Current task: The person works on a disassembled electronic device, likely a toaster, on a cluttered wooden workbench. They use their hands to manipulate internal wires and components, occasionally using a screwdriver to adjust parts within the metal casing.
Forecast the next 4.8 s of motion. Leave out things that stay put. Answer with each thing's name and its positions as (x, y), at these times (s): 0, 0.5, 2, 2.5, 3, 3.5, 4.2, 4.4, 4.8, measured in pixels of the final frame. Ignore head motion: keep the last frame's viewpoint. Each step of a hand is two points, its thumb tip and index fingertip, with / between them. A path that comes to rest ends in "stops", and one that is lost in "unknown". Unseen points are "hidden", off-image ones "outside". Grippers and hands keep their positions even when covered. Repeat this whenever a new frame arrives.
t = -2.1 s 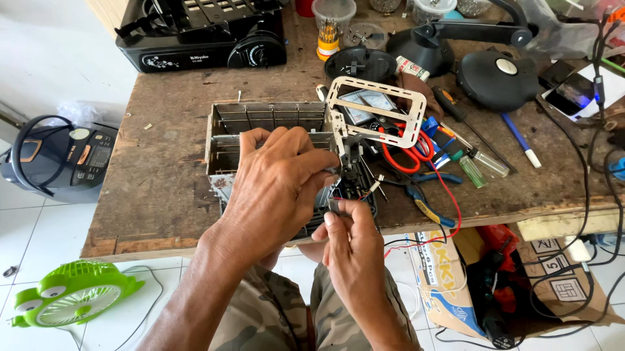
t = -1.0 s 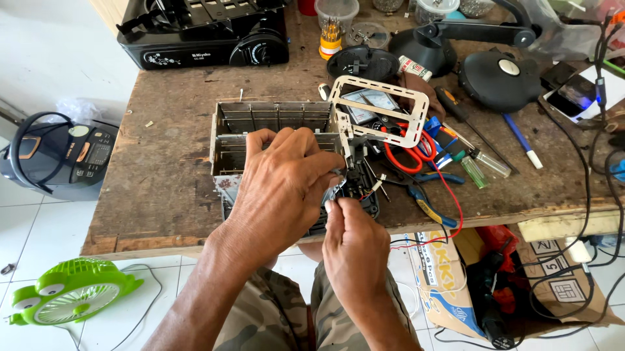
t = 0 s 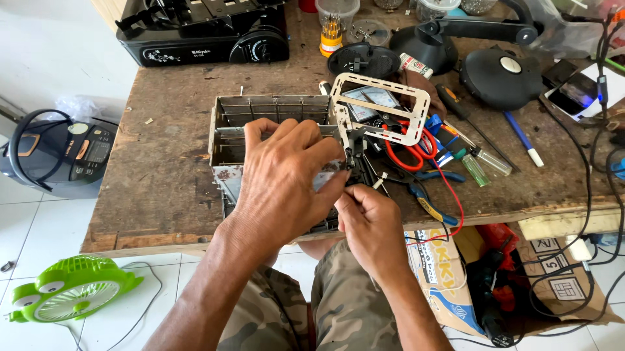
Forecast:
slim flat metal tool: (333, 199) (331, 206) (334, 200) (336, 199) hidden hidden (373, 161) (374, 157) (376, 170)
left hand: (343, 175)/(335, 167) (345, 173)/(336, 161) (335, 160)/(334, 151) (337, 164)/(332, 156) (334, 169)/(332, 159) (340, 177)/(333, 160) (311, 193)/(312, 194) (315, 197)/(311, 204) (289, 215)/(294, 188)
right hand: (339, 199)/(346, 229) (331, 218)/(335, 227) (333, 214)/(337, 224) (337, 212)/(339, 220) (333, 213)/(336, 229) (336, 218)/(337, 236) (338, 172)/(340, 162) (337, 167)/(340, 158) (338, 178)/(342, 165)

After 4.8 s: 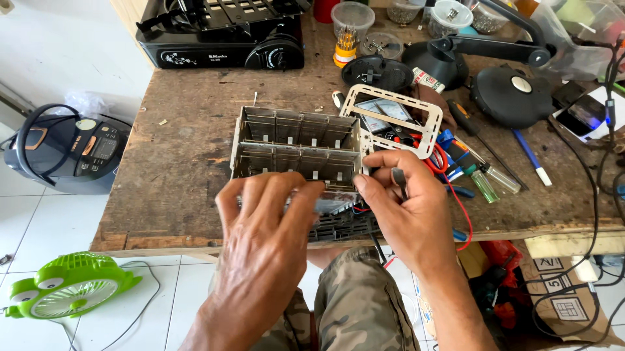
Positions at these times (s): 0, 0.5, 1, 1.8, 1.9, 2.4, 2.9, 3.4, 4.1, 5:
disassembled metal toaster chassis: (298, 168) (301, 164) (311, 192) (316, 221) (319, 225) (325, 228) (320, 217) (309, 191) (306, 146) (314, 153)
slim flat metal tool: (399, 179) (408, 195) hidden hidden hidden hidden hidden hidden (399, 173) (391, 193)
left hand: (313, 220)/(321, 193) (298, 226)/(306, 218) (314, 246)/(304, 255) (277, 220)/(269, 226) (272, 218)/(264, 224) (262, 222)/(253, 229) (294, 210)/(276, 223) (302, 210)/(280, 229) (265, 180)/(274, 181) (358, 187)/(361, 167)
right hand: (361, 185)/(365, 173) (366, 194)/(372, 178) (372, 218)/(378, 201) (383, 262)/(391, 234) (388, 274)/(394, 245) (412, 282)/(406, 259) (406, 288)/(403, 256) (377, 232)/(382, 205) (365, 178)/(361, 170) (369, 196)/(364, 189)

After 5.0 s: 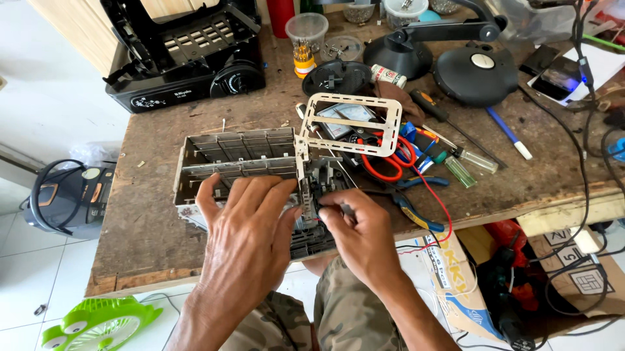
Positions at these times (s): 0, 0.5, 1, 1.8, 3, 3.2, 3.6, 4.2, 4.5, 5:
slim flat metal tool: (347, 210) (331, 210) (321, 219) hidden (385, 232) (380, 227) (370, 216) hidden hidden hidden
left hand: (296, 216)/(298, 195) (292, 208)/(297, 189) (287, 216)/(294, 189) (295, 218)/(291, 194) (294, 215)/(290, 181) (294, 212)/(290, 181) (292, 211)/(288, 181) (294, 210)/(287, 188) stops
right hand: (326, 216)/(320, 210) (316, 215)/(311, 221) (309, 227)/(307, 213) (311, 230)/(308, 209) (365, 229)/(360, 215) (347, 229)/(345, 214) (348, 221)/(346, 223) (329, 231)/(334, 230) (335, 229)/(334, 235) (328, 223)/(326, 220)

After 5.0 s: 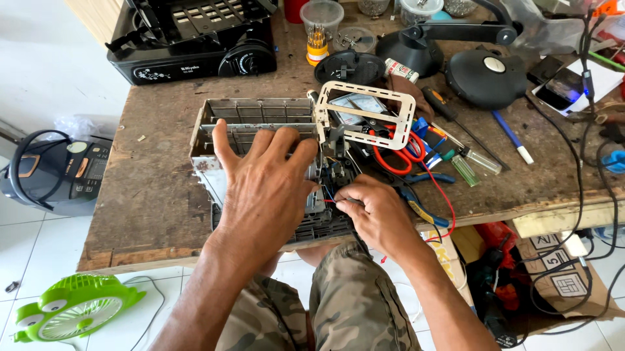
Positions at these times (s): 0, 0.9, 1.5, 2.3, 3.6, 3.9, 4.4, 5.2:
disassembled metal toaster chassis: (269, 164) (271, 165) (270, 170) (269, 171) (265, 176) (264, 171) (265, 172) (263, 178)
left hand: (313, 191)/(309, 166) (311, 188)/(311, 163) (313, 203)/(312, 178) (313, 201)/(311, 177) (326, 225)/(334, 227) (331, 218)/(337, 217) (336, 215)/(342, 203) (321, 238)/(324, 218)
right hand: (340, 209)/(337, 206) (362, 210)/(359, 212) (357, 212)/(357, 213) (354, 217)/(354, 218) (372, 232)/(350, 219) (360, 216)/(348, 221) (366, 217)/(367, 212) (356, 228)/(355, 225)

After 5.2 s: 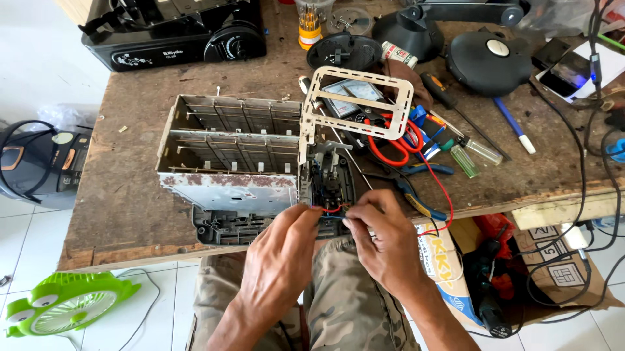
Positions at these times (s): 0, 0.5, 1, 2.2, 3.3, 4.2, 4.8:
slim flat metal tool: hidden hidden (339, 213) (353, 212) (424, 199) (430, 152) (429, 153)
left hand: (311, 234)/(314, 214) (287, 245)/(282, 227) (279, 265)/(273, 245) (270, 260)/(257, 237) (277, 266)/(268, 241) (321, 231)/(312, 206) (314, 215)/(321, 214)
right hand: (349, 223)/(348, 220) (329, 220)/(325, 213) (312, 209)/(308, 212) (325, 211)/(321, 210) (426, 150)/(429, 137) (442, 160)/(449, 141) (432, 167)/(436, 149)

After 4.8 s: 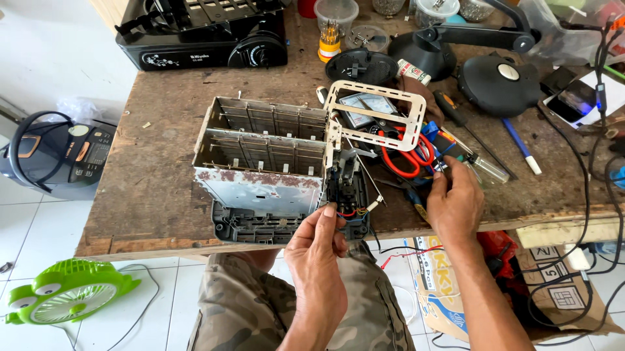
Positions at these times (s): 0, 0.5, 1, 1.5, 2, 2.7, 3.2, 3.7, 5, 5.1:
left hand: (329, 216)/(335, 217) (330, 217)/(335, 217) (333, 218)/(338, 219) (357, 229)/(360, 227) (350, 226)/(354, 231) (356, 226)/(356, 237) (347, 225)/(352, 239) (346, 226)/(351, 240) (359, 229)/(363, 238) (362, 232)/(368, 235)
right hand: (442, 180)/(447, 162) (441, 181)/(447, 163) (441, 181)/(446, 163) (441, 180)/(448, 162) (441, 180)/(448, 162) (441, 181)/(448, 162) (442, 180)/(448, 162) (442, 181)/(449, 163) (502, 194)/(497, 168) (499, 194)/(492, 169)

